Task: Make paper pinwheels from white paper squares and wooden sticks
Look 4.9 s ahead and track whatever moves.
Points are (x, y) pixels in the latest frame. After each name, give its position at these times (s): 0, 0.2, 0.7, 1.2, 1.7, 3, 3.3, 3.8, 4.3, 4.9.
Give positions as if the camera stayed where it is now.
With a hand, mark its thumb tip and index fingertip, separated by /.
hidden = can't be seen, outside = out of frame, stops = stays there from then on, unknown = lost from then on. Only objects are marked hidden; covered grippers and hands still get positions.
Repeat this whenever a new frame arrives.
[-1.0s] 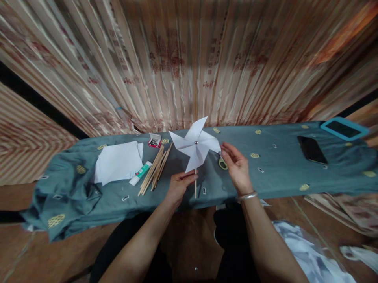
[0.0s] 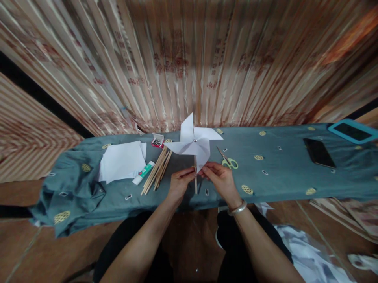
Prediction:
white paper pinwheel on a wooden stick: (196, 143) (195, 143) (200, 146) (195, 144) (197, 144) (192, 143) (196, 147) (191, 144) (187, 142) (198, 149)
left hand: (199, 173)/(199, 169) (199, 173)/(198, 168) (201, 176)/(198, 171) (198, 173)/(197, 168) (199, 175)/(196, 171) (195, 174)/(193, 169) (195, 179)/(194, 173) (193, 176)/(192, 171) (192, 175)/(191, 170) (198, 183)/(196, 177)
right hand: (202, 168)/(200, 168) (204, 167)/(202, 170) (226, 155)/(226, 150) (202, 170)/(198, 168) (220, 155)/(220, 150) (224, 155)/(223, 157) (226, 153)/(226, 147) (203, 168)/(201, 170) (191, 186)/(193, 193) (229, 154)/(231, 149)

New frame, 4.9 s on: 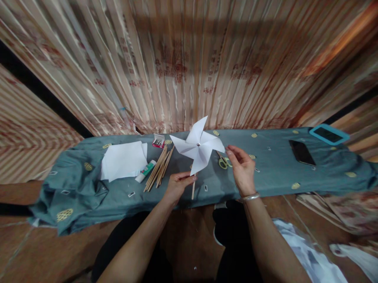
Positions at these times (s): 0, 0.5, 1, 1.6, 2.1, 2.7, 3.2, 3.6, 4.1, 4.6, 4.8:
right hand: (226, 151)/(228, 147) (219, 158)/(220, 155) (192, 172)/(190, 173) (228, 155)/(229, 150) (213, 162)/(214, 160) (198, 171)/(197, 171) (221, 156)/(222, 150) (209, 164)/(209, 159) (201, 167)/(200, 163) (202, 164)/(202, 169) (194, 169)/(195, 176)

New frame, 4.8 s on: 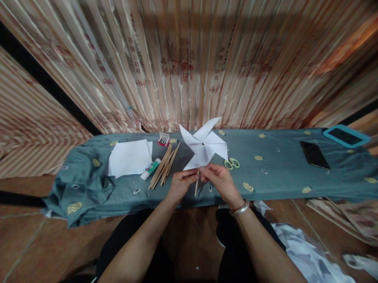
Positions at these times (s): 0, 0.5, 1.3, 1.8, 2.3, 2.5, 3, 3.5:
white paper pinwheel on a wooden stick: (203, 146) (199, 147) (198, 146) (199, 146) (187, 140) (191, 136) (234, 126) (260, 135)
left hand: (202, 176)/(201, 172) (198, 177)/(196, 172) (199, 177)/(196, 172) (199, 176)/(197, 171) (196, 169)/(194, 166) (198, 165)/(196, 162) (197, 166)/(194, 163) (196, 169)/(195, 165)
right hand: (199, 169)/(200, 176) (229, 159)/(230, 156) (208, 165)/(210, 160) (196, 172)/(198, 168) (190, 183)/(190, 184) (193, 178)/(194, 180) (232, 163)/(233, 168) (261, 162)/(263, 166)

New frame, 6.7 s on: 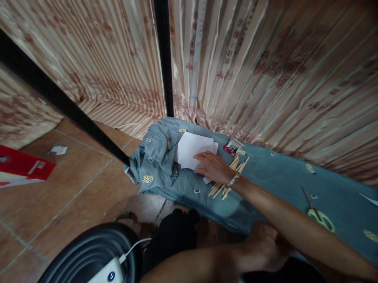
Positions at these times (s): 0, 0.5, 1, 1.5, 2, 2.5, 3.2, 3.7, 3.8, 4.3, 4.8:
white paper square: (194, 150) (193, 150) (194, 150) (244, 147) (296, 181) (296, 209) (298, 209) (302, 216) (303, 214) (309, 220) (293, 212)
left hand: (314, 252)/(309, 247) (314, 257)/(313, 249) (324, 268)/(325, 265) (306, 271)/(313, 273) (259, 196)/(247, 174) (251, 206)/(263, 189) (259, 215)/(266, 216) (263, 218)/(271, 217) (266, 217)/(273, 218) (272, 220)/(283, 204) (273, 246)/(282, 224)
right hand: (195, 170)/(194, 161) (199, 162)/(197, 164) (196, 162)/(197, 165) (266, 149)/(264, 153) (298, 207)/(289, 197) (290, 235)/(281, 226) (280, 242)/(276, 227) (316, 241)/(303, 229) (309, 242)/(299, 226) (302, 224)/(297, 213) (295, 216)/(290, 205)

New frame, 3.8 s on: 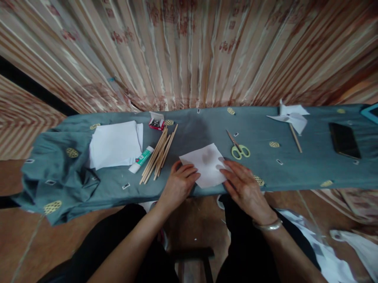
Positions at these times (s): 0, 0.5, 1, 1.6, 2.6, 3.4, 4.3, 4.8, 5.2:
left hand: (194, 179)/(200, 176) (195, 180)/(198, 162) (206, 198)/(208, 177) (206, 198)/(207, 176) (190, 197)/(193, 177) (178, 197)/(180, 178) (187, 185)/(184, 168) (186, 176)/(192, 165) (185, 170)/(192, 170)
right hand: (225, 181)/(218, 172) (219, 170)/(216, 161) (216, 165)/(214, 157) (215, 164)/(213, 157) (232, 179)/(232, 164) (224, 175)/(223, 166) (212, 173)/(216, 164) (217, 172)/(219, 162) (217, 177)/(216, 169)

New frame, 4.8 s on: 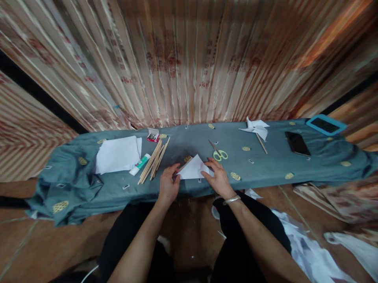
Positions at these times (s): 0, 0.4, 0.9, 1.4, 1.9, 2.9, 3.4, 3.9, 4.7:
white paper square: (194, 169) (192, 167) (197, 172) (199, 167) (195, 175) (186, 176) (185, 174) stops
left hand: (178, 175)/(182, 165) (176, 170)/(182, 169) (178, 173)/(184, 173) (191, 181)/(195, 180) (182, 182)/(188, 183) (176, 186)/(177, 186) (177, 185)/(181, 173) (191, 195)/(190, 177) (191, 192)/(190, 176)
right hand: (202, 171)/(204, 164) (200, 171)/(200, 167) (204, 167)/(203, 166) (210, 164)/(214, 153) (210, 176)/(200, 163) (202, 179)/(200, 180) (197, 171)/(196, 167) stops

